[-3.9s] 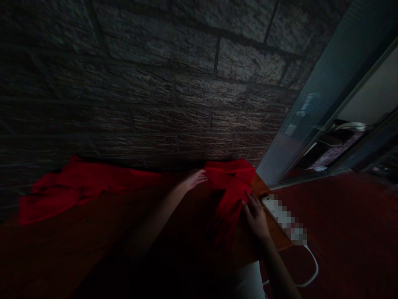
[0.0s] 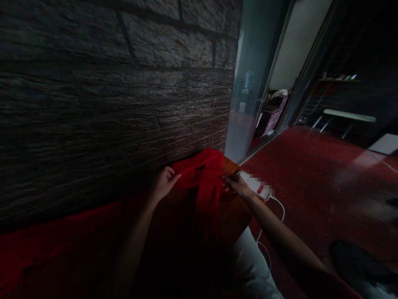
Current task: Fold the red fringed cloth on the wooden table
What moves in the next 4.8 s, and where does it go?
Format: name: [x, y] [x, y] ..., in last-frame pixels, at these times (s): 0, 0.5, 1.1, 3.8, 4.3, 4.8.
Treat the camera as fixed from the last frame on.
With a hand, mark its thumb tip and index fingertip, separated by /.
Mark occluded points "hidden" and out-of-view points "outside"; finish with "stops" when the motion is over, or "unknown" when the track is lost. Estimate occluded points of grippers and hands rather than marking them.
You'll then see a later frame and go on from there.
left hand: [181, 177]/[175, 176] [204, 204]/[194, 213] [196, 185]/[196, 189] [179, 179]/[177, 178] [183, 179]/[185, 178] [193, 180]/[200, 180]

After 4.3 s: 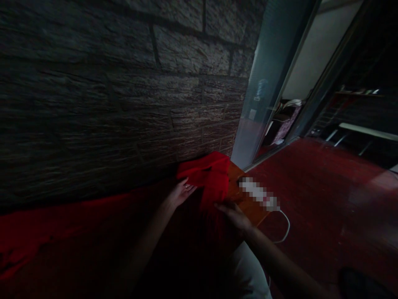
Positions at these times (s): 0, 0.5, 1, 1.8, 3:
left hand: [189, 179]/[191, 178] [199, 181]/[205, 182] [204, 185]/[210, 187] stops
right hand: [215, 205]/[213, 202] [211, 210]/[208, 206] [214, 211]/[210, 211] [214, 197]/[216, 207] [224, 172]/[226, 172]

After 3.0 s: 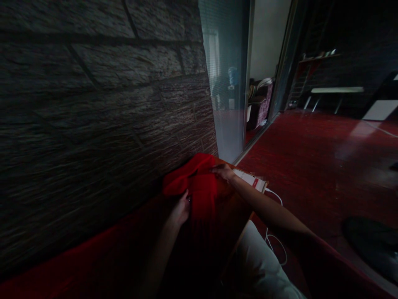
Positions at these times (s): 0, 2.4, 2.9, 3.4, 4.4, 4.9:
left hand: [190, 191]/[199, 191] [167, 183]/[166, 186] [169, 186]/[166, 188] [169, 183]/[164, 176] [177, 187]/[175, 177] [178, 189]/[176, 179]
right hand: [209, 171]/[211, 170] [201, 154]/[201, 152] unknown

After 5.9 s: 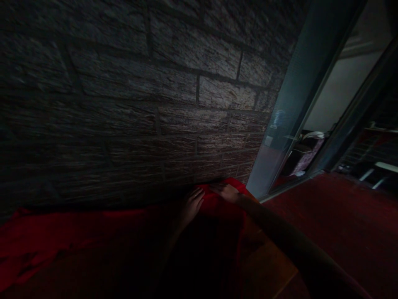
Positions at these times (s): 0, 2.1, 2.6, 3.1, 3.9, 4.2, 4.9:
left hand: [202, 198]/[206, 193] [200, 203]/[208, 199] [199, 202]/[206, 196] [198, 202]/[206, 198] stops
right hand: [217, 194]/[208, 189] [238, 187]/[233, 179] [240, 187]/[237, 182] [241, 185]/[238, 186] [240, 186]/[238, 188] [239, 187]/[239, 187] [239, 184]/[239, 188]

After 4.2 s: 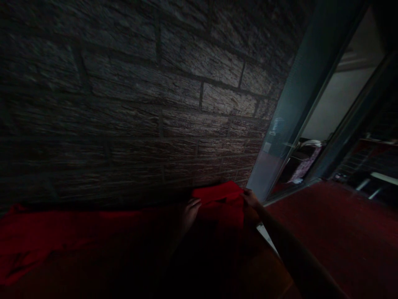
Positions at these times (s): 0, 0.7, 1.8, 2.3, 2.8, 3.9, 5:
left hand: [198, 205]/[204, 204] [197, 206]/[203, 204] [198, 201]/[199, 195] [194, 195]/[193, 193] [196, 199]/[195, 197] [195, 200]/[194, 198] [200, 196]/[197, 186]
right hand: [237, 192]/[238, 192] [238, 189]/[238, 193] [230, 187]/[228, 183] [229, 184]/[229, 179] unknown

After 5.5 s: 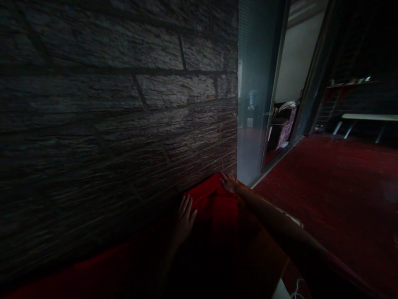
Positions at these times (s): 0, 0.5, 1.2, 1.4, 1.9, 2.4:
left hand: [197, 211]/[195, 199] [200, 191]/[201, 184] [210, 184]/[207, 186] [212, 182]/[207, 184] [213, 181]/[211, 184] [214, 181]/[212, 187]

